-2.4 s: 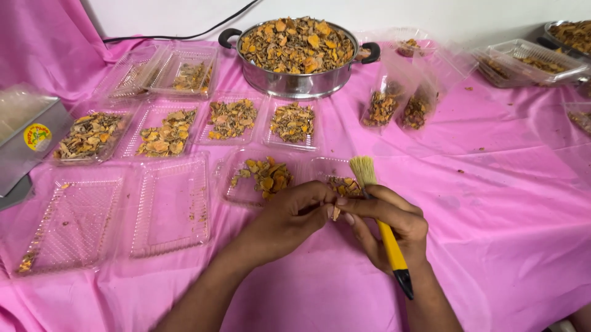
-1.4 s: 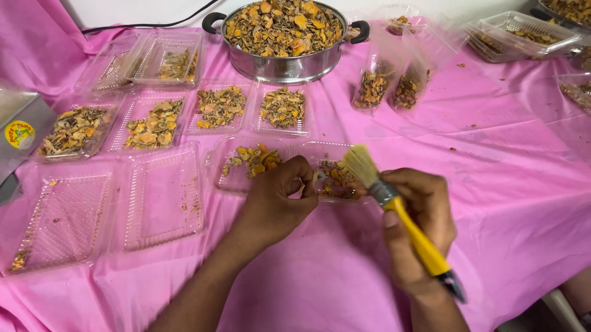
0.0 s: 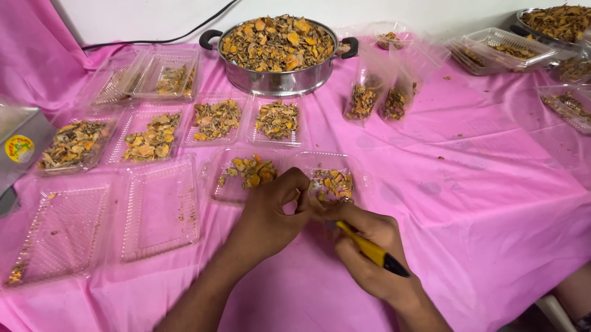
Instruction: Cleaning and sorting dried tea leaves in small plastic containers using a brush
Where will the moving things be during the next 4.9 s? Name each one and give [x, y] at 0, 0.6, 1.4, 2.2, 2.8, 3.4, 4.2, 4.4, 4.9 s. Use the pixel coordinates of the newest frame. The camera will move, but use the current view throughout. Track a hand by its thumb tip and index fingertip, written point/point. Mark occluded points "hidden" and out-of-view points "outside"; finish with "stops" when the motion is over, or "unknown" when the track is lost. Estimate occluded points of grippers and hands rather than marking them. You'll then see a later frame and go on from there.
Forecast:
yellow-handled paintbrush: [358, 241] [355, 220] [350, 228] [379, 241] [374, 164] [349, 168] [348, 169] [358, 162] [351, 178]
small dried tan slice: hidden [323, 200] [319, 207] [307, 192] hidden hidden hidden hidden hidden
left hand: [304, 209]/[301, 208] [320, 213]/[326, 213] [313, 206]/[316, 209] [302, 196]/[295, 198] [268, 173]/[265, 179] [274, 186]/[272, 187] [306, 186]/[310, 188] [298, 184]/[305, 186] [302, 195]/[312, 198]
right hand: [347, 229]/[327, 218] [331, 206]/[330, 197] [326, 221]/[327, 215] [348, 225]/[347, 203] [378, 178]/[341, 167] [334, 187]/[327, 180] [316, 183]/[311, 178] [325, 168]/[320, 160] [315, 192]/[313, 190]

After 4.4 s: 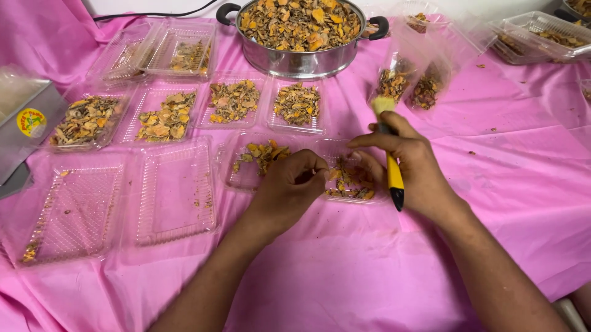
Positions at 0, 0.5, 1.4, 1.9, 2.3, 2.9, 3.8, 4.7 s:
yellow-handled paintbrush: [391, 155] [385, 173] [387, 208] [370, 223] [365, 195] [418, 236] [414, 149] [386, 180]
small dried orange slice: [330, 173] [339, 187] [318, 160] [322, 167] [325, 172] [327, 176] hidden hidden
left hand: [322, 176]/[328, 178] [326, 188]/[337, 191] [311, 167]/[313, 172] [309, 175]/[312, 177] [320, 176]/[323, 181] [321, 181]/[311, 189] [286, 167]/[287, 171] [340, 192]/[342, 191]
right hand: [353, 160]/[348, 151] [343, 186]/[342, 184] [358, 184]/[361, 176] [350, 200]/[347, 186] [336, 182]/[333, 169] [395, 199]/[397, 173] [393, 150]/[373, 148] [347, 190]/[345, 182]

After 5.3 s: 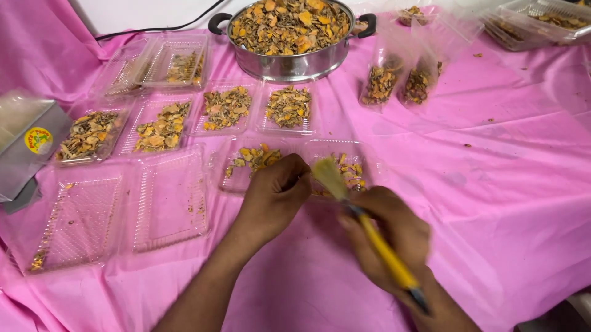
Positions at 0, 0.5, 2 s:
right hand: [350, 213]/[357, 199] [347, 213]/[345, 206] [349, 214]/[367, 192]

